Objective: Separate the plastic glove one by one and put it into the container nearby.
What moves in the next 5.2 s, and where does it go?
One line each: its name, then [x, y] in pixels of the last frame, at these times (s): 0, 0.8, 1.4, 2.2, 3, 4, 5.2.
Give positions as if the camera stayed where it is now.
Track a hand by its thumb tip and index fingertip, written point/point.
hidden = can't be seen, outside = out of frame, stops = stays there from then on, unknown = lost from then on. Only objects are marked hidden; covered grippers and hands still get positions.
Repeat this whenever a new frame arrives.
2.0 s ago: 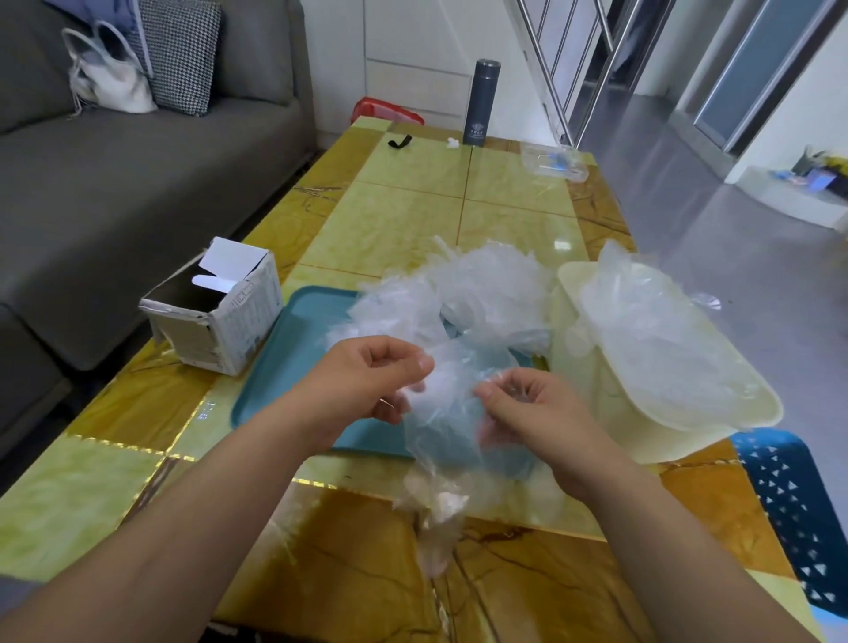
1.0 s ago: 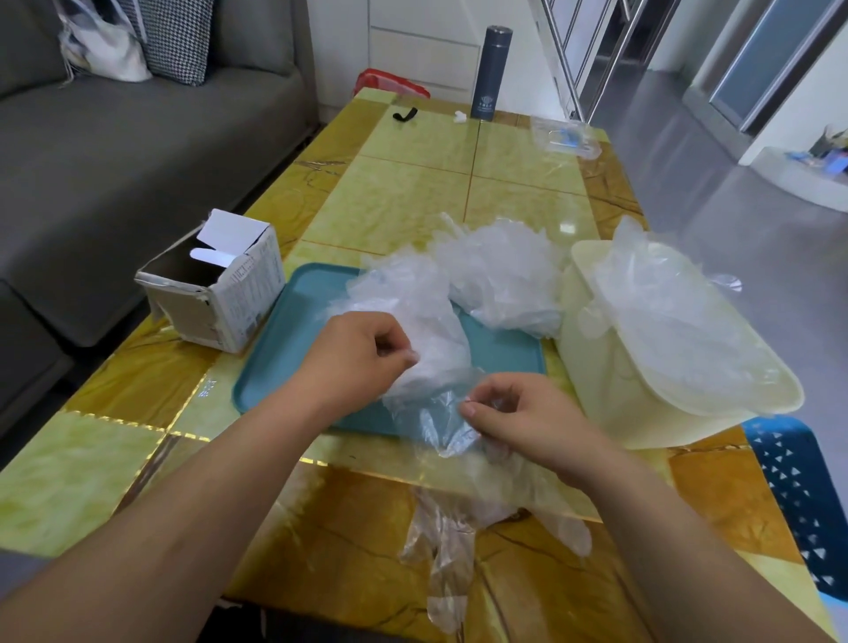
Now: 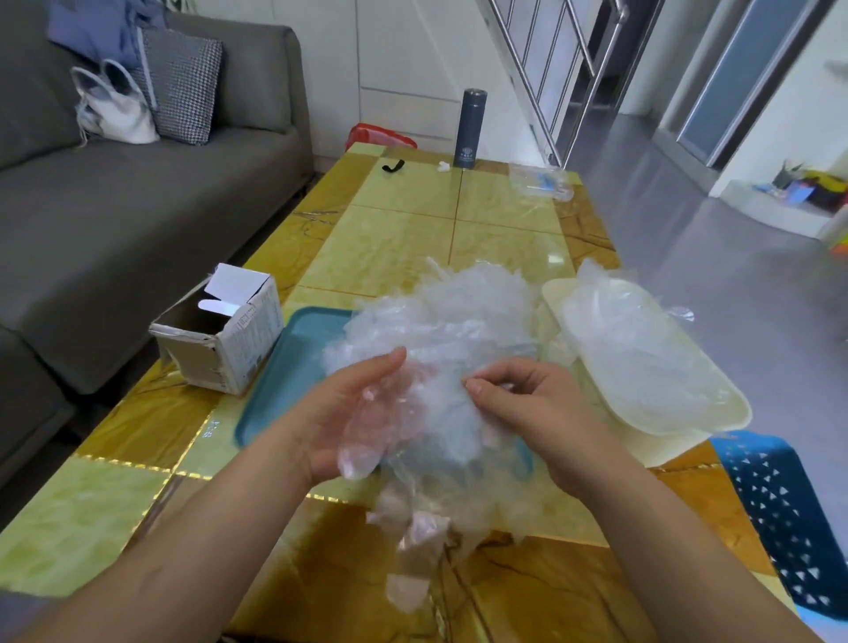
clear plastic glove: [437, 451] [548, 306] [583, 302] [612, 356] hidden hidden hidden
clear plastic glove: hidden hidden hidden hidden hidden [443, 398] [439, 500]
left hand: [412, 355]/[445, 375] [504, 259]/[522, 269] [548, 245]/[570, 253] [594, 314]/[595, 317] [499, 349]/[491, 342] [439, 384]/[433, 377] [396, 390]/[398, 401]
right hand: [467, 384]/[465, 392] [646, 280]/[662, 240] [585, 401]/[573, 402] [697, 374]/[712, 424] [581, 356]/[577, 350] [443, 399]/[448, 401] [449, 428]/[466, 454]

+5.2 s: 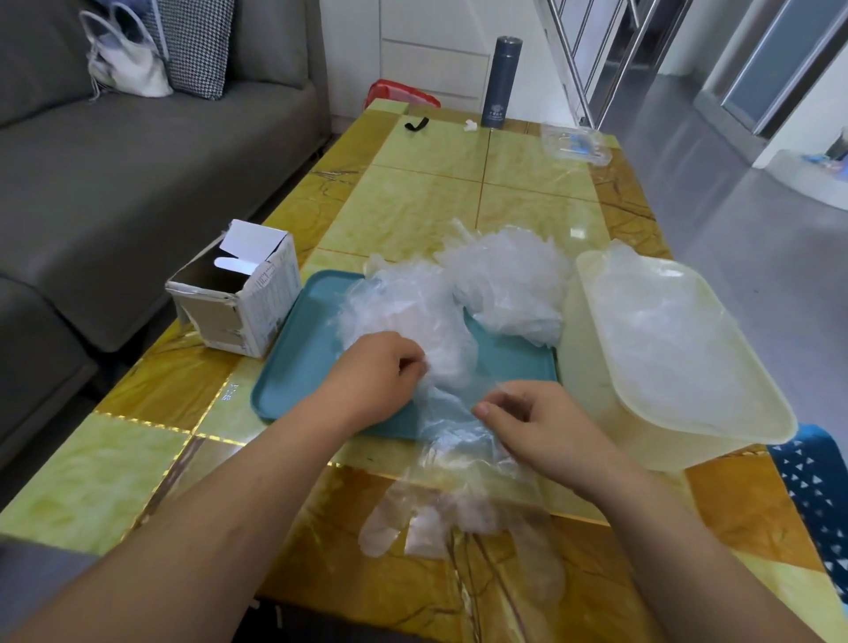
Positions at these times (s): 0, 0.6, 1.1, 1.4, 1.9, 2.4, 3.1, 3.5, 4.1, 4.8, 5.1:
clear plastic glove: [464, 477] [452, 425] [514, 394] [656, 406] [743, 417] [631, 253] [678, 322] [655, 317] [669, 360] hidden hidden
left hand: [419, 362]/[422, 373] [446, 313]/[464, 346] [421, 242]/[431, 263] [670, 195]/[668, 204] [621, 287]/[621, 288] [592, 157]/[612, 155] [628, 277]/[628, 270] [623, 266]/[583, 271] [644, 340]/[626, 364] [582, 296]/[592, 308] [442, 374]/[438, 348]
right hand: [478, 404]/[495, 432] [492, 366]/[489, 387] [537, 383]/[538, 410] [727, 375]/[716, 398] [840, 346]/[823, 371] [642, 294]/[670, 297] [720, 274]/[729, 281] [642, 343]/[632, 294] [660, 330]/[626, 290] [683, 318]/[652, 280] [521, 337]/[486, 324]

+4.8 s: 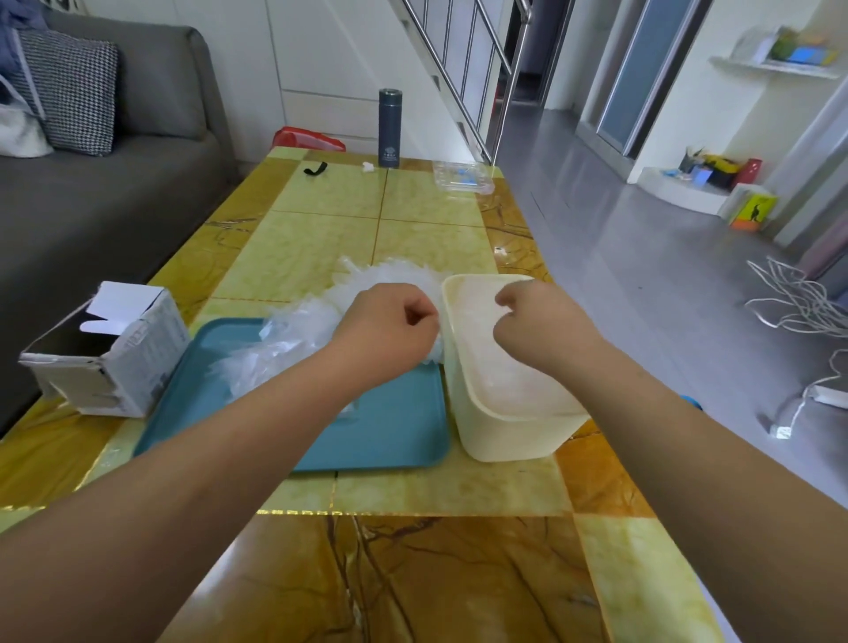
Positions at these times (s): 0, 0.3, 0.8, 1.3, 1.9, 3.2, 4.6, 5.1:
clear plastic glove: hidden hidden [320, 388] [312, 378] [343, 447] [325, 455] [487, 327] [515, 327]
left hand: [429, 316]/[437, 326] [329, 404]/[326, 380] [303, 399]/[309, 405] [303, 349]/[301, 345] [318, 394]/[317, 396] [296, 381]/[291, 392] [443, 263]/[441, 283] [493, 290]/[486, 290]
right hand: [514, 324]/[495, 295] [380, 359]/[354, 351] [344, 428]/[346, 368] [347, 356]/[344, 374] [347, 351]/[360, 389] [365, 346]/[362, 357] [539, 274]/[528, 286] [503, 338]/[489, 310]

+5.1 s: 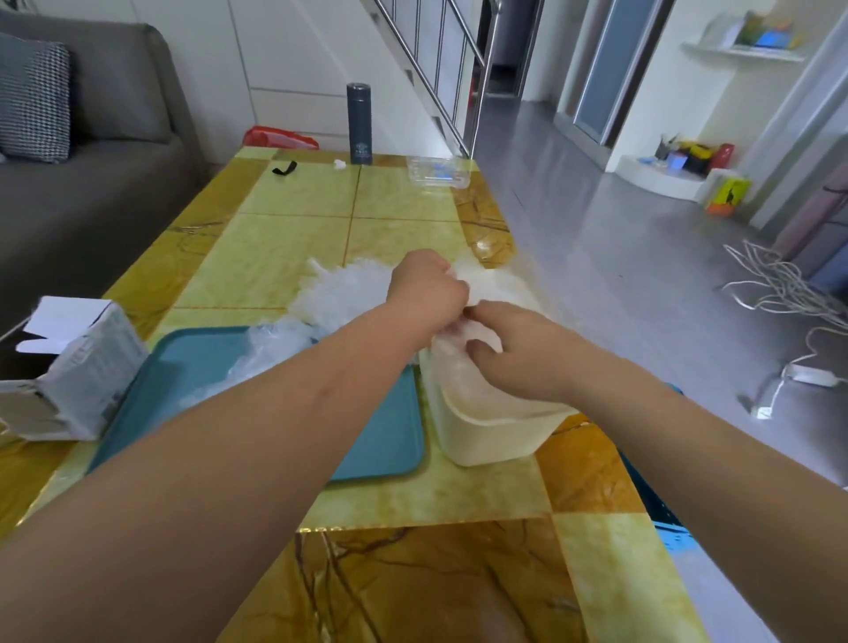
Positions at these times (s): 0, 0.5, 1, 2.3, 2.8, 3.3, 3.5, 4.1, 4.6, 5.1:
clear plastic glove: [484, 325] [469, 341] hidden hidden hidden hidden hidden hidden hidden hidden
clear plastic glove: hidden hidden hidden outside outside [341, 634] [296, 527] [311, 480] [321, 463] [320, 474]
left hand: [460, 287]/[453, 287] [420, 326]/[417, 324] [373, 431]/[377, 442] outside outside [290, 581]/[290, 559] [234, 519]/[237, 496] [272, 449]/[274, 397] [273, 434]/[255, 445] [224, 416]/[238, 401]
right hand: [471, 337]/[456, 308] [454, 380]/[453, 359] [363, 409]/[380, 427] outside outside [251, 536]/[271, 484] [278, 457]/[311, 452] [319, 402]/[322, 425] [295, 430]/[315, 419] [306, 429]/[292, 451]

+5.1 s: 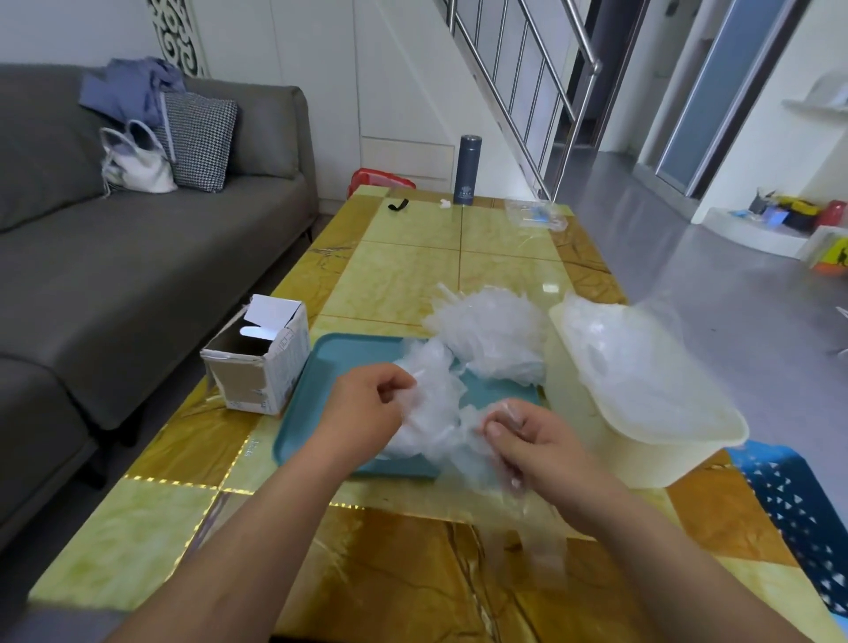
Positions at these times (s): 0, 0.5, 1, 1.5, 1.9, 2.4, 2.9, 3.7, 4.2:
clear plastic glove: [490, 464] [454, 412] [490, 395] [586, 339] [566, 322] [647, 353] [595, 353] hidden hidden
left hand: [397, 405]/[416, 392] [427, 327]/[428, 341] [453, 309]/[445, 316] [487, 298]/[491, 308] [541, 272]/[550, 283] [609, 324]/[605, 324] [569, 327]/[566, 327] [439, 437]/[428, 425] [425, 381]/[413, 385]
right hand: [483, 422]/[479, 437] [459, 379]/[451, 384] [533, 356]/[521, 358] [661, 280]/[655, 289] [628, 309]/[626, 315] [727, 279]/[714, 265] [583, 399]/[566, 354] [501, 369]/[473, 358] [434, 406]/[451, 348]

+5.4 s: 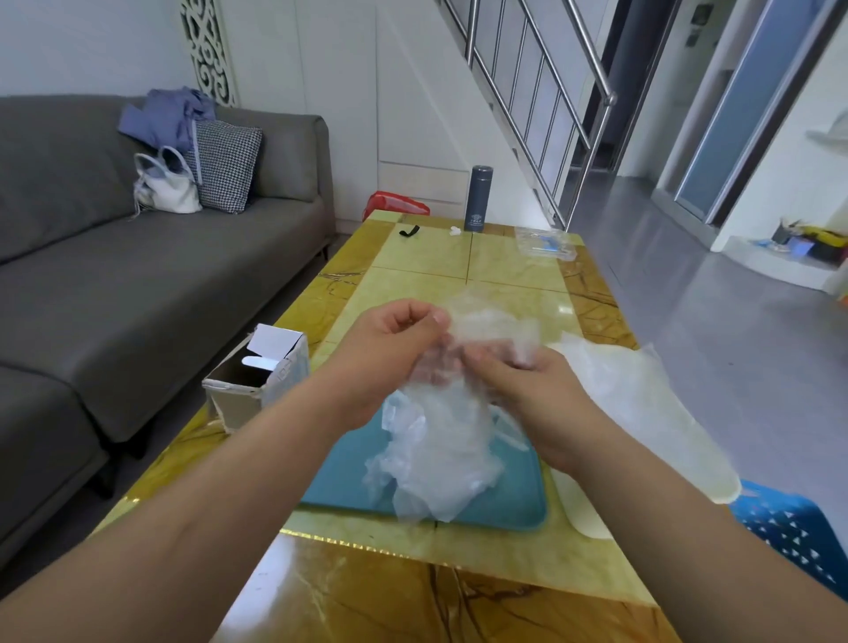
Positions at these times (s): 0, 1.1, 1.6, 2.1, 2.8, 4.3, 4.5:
clear plastic glove: [457, 378] [488, 443] [449, 415] [421, 368] [583, 420] [610, 416] [596, 395]
left hand: [442, 318]/[447, 328] [413, 360]/[405, 361] [443, 348]/[431, 342] [401, 274]/[384, 273] [551, 350]/[544, 354] [576, 353]/[571, 350] [605, 314]/[597, 317]
right hand: [463, 356]/[456, 354] [486, 420]/[489, 394] [462, 363]/[462, 377] [479, 370]/[480, 387] [639, 376]/[638, 384] [651, 353]/[641, 353] [636, 372]/[631, 362]

